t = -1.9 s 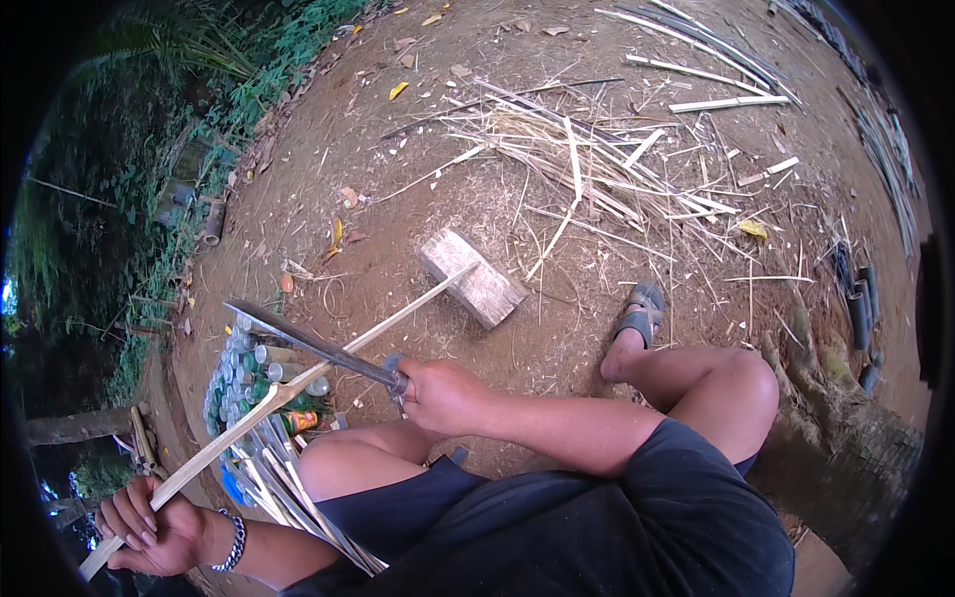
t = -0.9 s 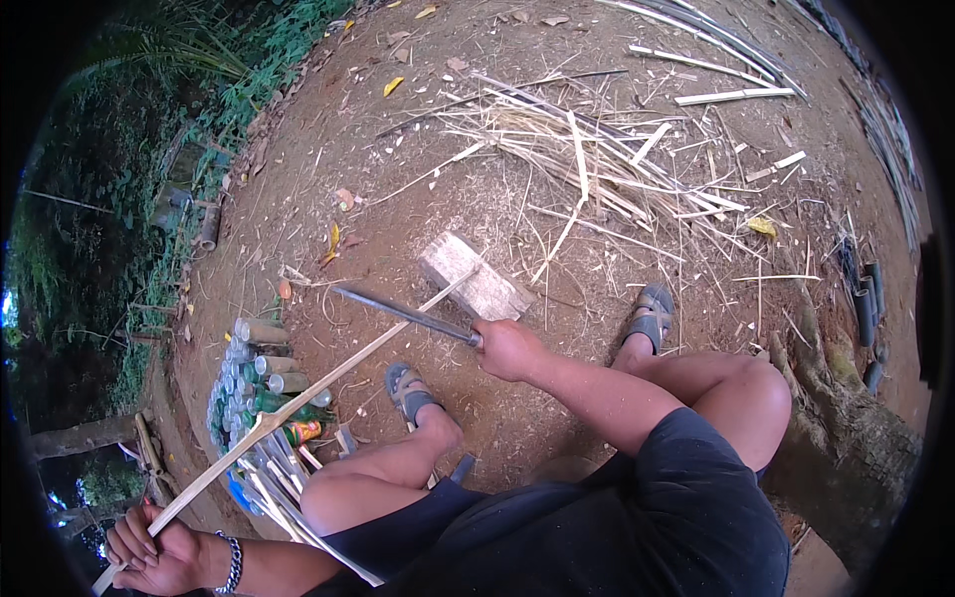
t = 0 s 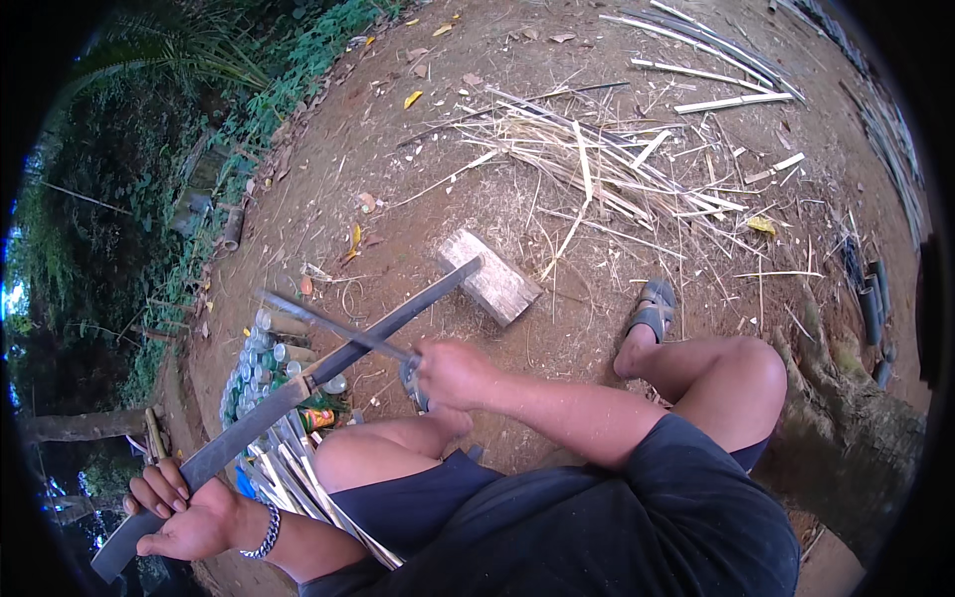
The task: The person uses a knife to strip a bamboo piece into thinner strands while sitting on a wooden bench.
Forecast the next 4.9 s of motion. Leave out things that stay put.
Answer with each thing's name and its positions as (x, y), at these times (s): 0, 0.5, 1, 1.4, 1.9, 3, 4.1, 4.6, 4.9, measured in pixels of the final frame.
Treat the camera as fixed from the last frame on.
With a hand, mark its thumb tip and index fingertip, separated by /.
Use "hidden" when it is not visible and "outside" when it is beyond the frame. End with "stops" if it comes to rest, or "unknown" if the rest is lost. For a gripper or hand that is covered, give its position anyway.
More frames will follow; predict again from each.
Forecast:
long bamboo strip: (295, 391) (299, 393) (295, 405) (301, 393) (301, 386) (307, 396) (305, 403) (308, 378) (309, 370)
machete with reddish handle: (355, 334) (367, 343) (314, 387) (438, 301) (460, 291) (361, 354) (335, 365) (414, 310) (418, 297)
left hand: (136, 552)/(140, 506) (144, 566)/(153, 528) (138, 573)/(158, 539) (135, 565)/(156, 532) (119, 551)/(141, 519) (145, 558)/(159, 523) (154, 575)/(163, 535) (122, 535)/(141, 506) (105, 521)/(133, 500)
right hand: (424, 374)/(426, 365) (446, 371)/(447, 362) (417, 393)/(408, 379) (487, 346)/(490, 338) (510, 322)/(510, 316) (432, 383)/(430, 372) (428, 378)/(432, 371) (461, 340)/(463, 331) (474, 336)/(472, 324)

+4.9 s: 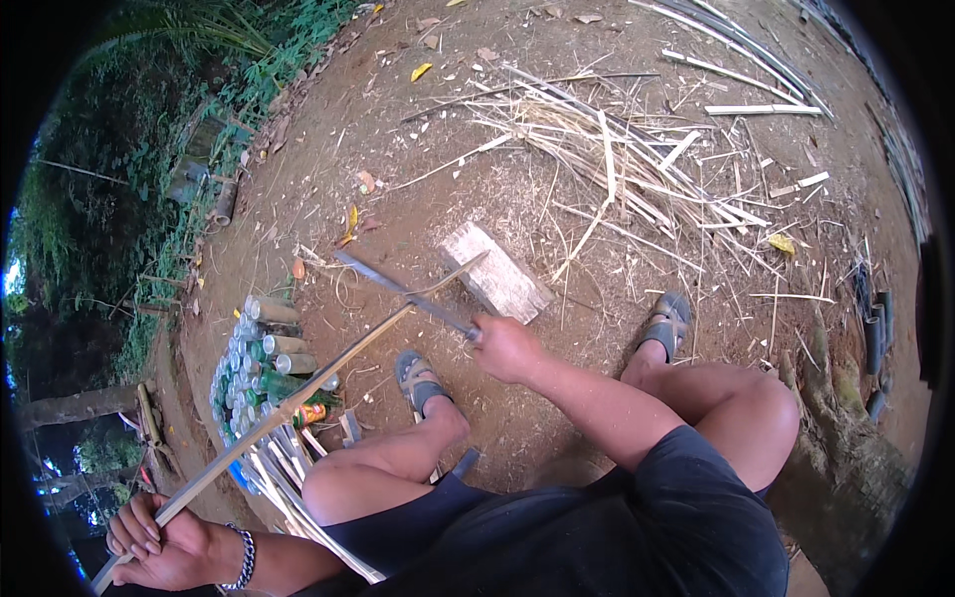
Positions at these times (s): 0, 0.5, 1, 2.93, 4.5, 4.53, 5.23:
long bamboo strip: (298, 398) (294, 396) (287, 404) (284, 400) (611, 188) (621, 191) (657, 205)
machete with reddish handle: (421, 301) (498, 300) (325, 357) (488, 285) (888, 284) (895, 284) hidden
left hand: (111, 579)/(132, 555) (106, 565)/(122, 539) (120, 566)/(133, 545) (115, 542)/(128, 528) (275, 275)/(262, 264) (292, 275)/(273, 256) (788, 365)/(759, 209)
right hand: (481, 349)/(479, 333) (536, 325)/(540, 319) (416, 393)/(415, 381) (516, 327)/(519, 321) (869, 234)/(854, 226) (874, 235)/(861, 229) (720, 317)/(766, 289)

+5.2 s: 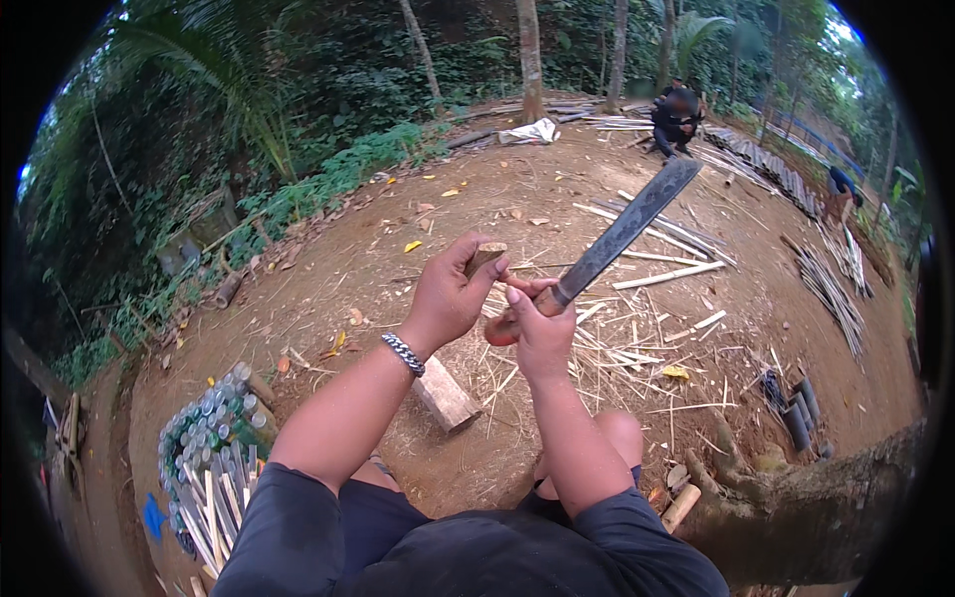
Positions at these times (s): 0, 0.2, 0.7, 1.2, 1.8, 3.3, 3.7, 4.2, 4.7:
long bamboo strip: (488, 258) (410, 260) (275, 308) (301, 374) (327, 426) (336, 391) (343, 373) stops
machete with reddish handle: (604, 251) (586, 271) (554, 310) (451, 381) (326, 417) (328, 410) (343, 381) (422, 382) (451, 395)
left hand: (502, 266)/(499, 254) (425, 258)/(425, 247) (57, 241)/(80, 208) (94, 369)/(120, 345) (149, 544)/(169, 501) (122, 452)/(152, 437) (115, 384)/(131, 393) unknown
right hand: (514, 290)/(531, 287) (507, 312)/(524, 311) (501, 355)/(515, 353) (457, 433)/(469, 419) (383, 465)/(389, 453) (409, 445)/(409, 436) (392, 425)/(392, 414) (441, 413)/(444, 413) (458, 429)/(462, 433)

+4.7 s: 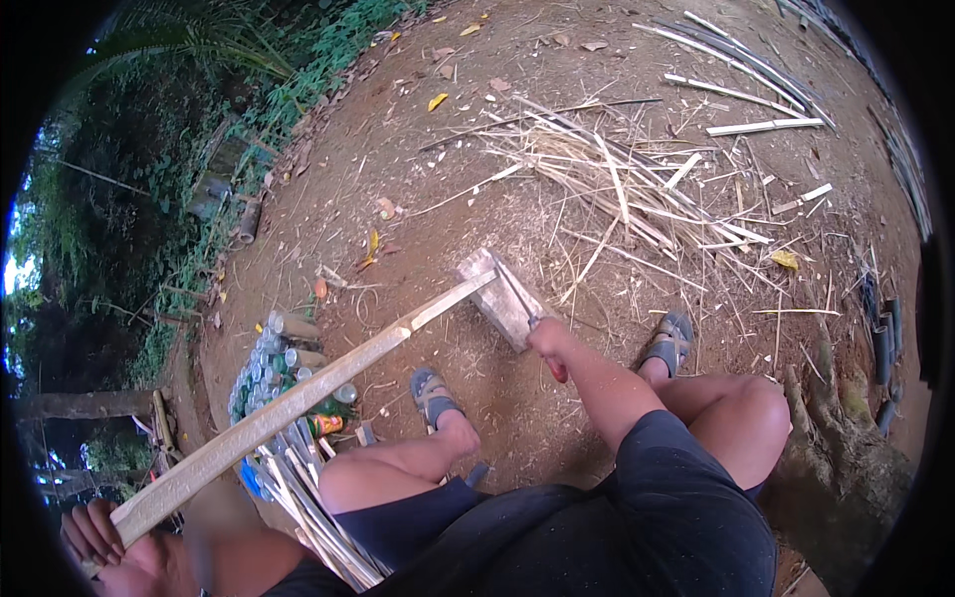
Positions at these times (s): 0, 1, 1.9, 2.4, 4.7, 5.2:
long bamboo strip: (336, 375) (314, 565) (318, 570) (316, 542) hidden hidden
machete with reddish handle: (518, 297) (351, 451) (389, 411) (336, 476) (482, 295) (502, 286)
right hand: (531, 343)/(536, 344) (441, 500)/(443, 484) (461, 477)/(466, 457) (433, 476)/(431, 460) (508, 345)/(510, 333) (520, 324)/(523, 316)

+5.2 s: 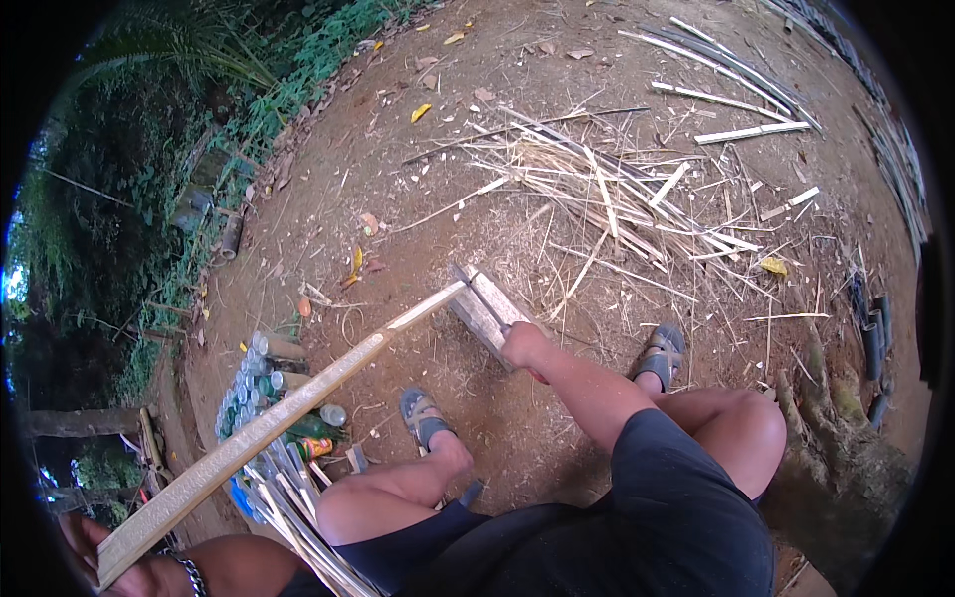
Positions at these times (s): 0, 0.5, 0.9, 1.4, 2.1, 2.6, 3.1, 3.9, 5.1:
long bamboo strip: hidden hidden (310, 521) (307, 581) (301, 496) (304, 439) (310, 398) (273, 522) (286, 501)
machete with reddish handle: (486, 304) (501, 306) (380, 376) (323, 461) (417, 347) (431, 324) (497, 306) (298, 422) (453, 326)
right hand: (507, 342)/(509, 333) (502, 349)/(508, 351) (446, 435)/(449, 414) (433, 469)/(436, 449) (464, 399)/(465, 381) (477, 372)/(476, 359) (507, 354)/(510, 351) (388, 472)/(387, 458) (482, 369)/(488, 361)

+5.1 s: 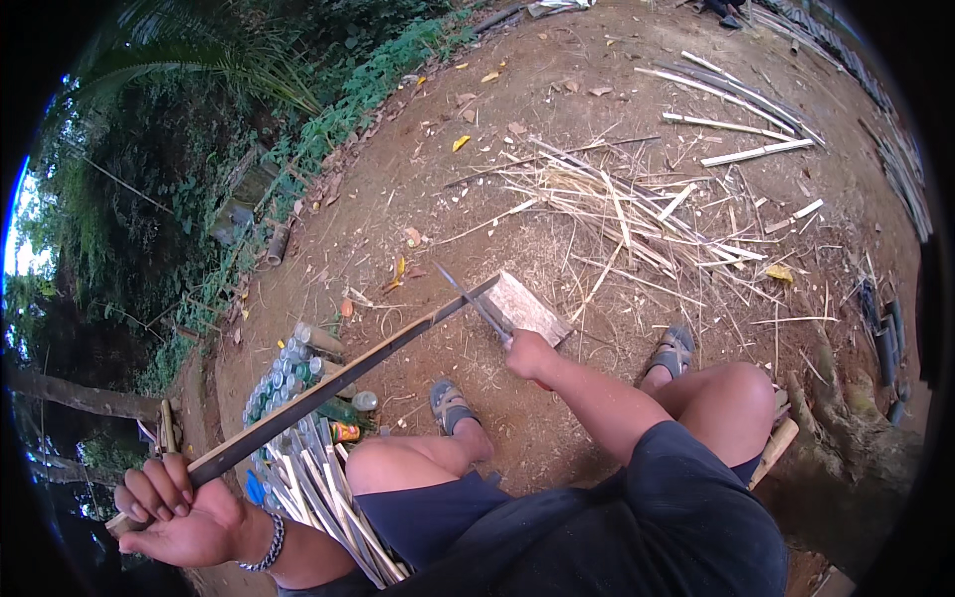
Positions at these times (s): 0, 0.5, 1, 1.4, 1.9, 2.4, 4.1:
long bamboo strip: (336, 384) (345, 351) (344, 344) (344, 348) (341, 388) (359, 451) (352, 459)
machete with reddish handle: (483, 312) (470, 308) (478, 301) (523, 299) (501, 323) (359, 387) (453, 353)
left hand: (123, 546)/(145, 516) (69, 465)/(97, 471) (72, 455)/(108, 457) (89, 477)/(118, 458) (129, 525)/(137, 495) outside/(192, 571) outside
right hand: (506, 350)/(512, 346) (502, 341)/(504, 337) (504, 329)/(505, 326) (532, 338)/(538, 344) (510, 357)/(519, 359) (438, 457)/(444, 444) (493, 415)/(494, 402)

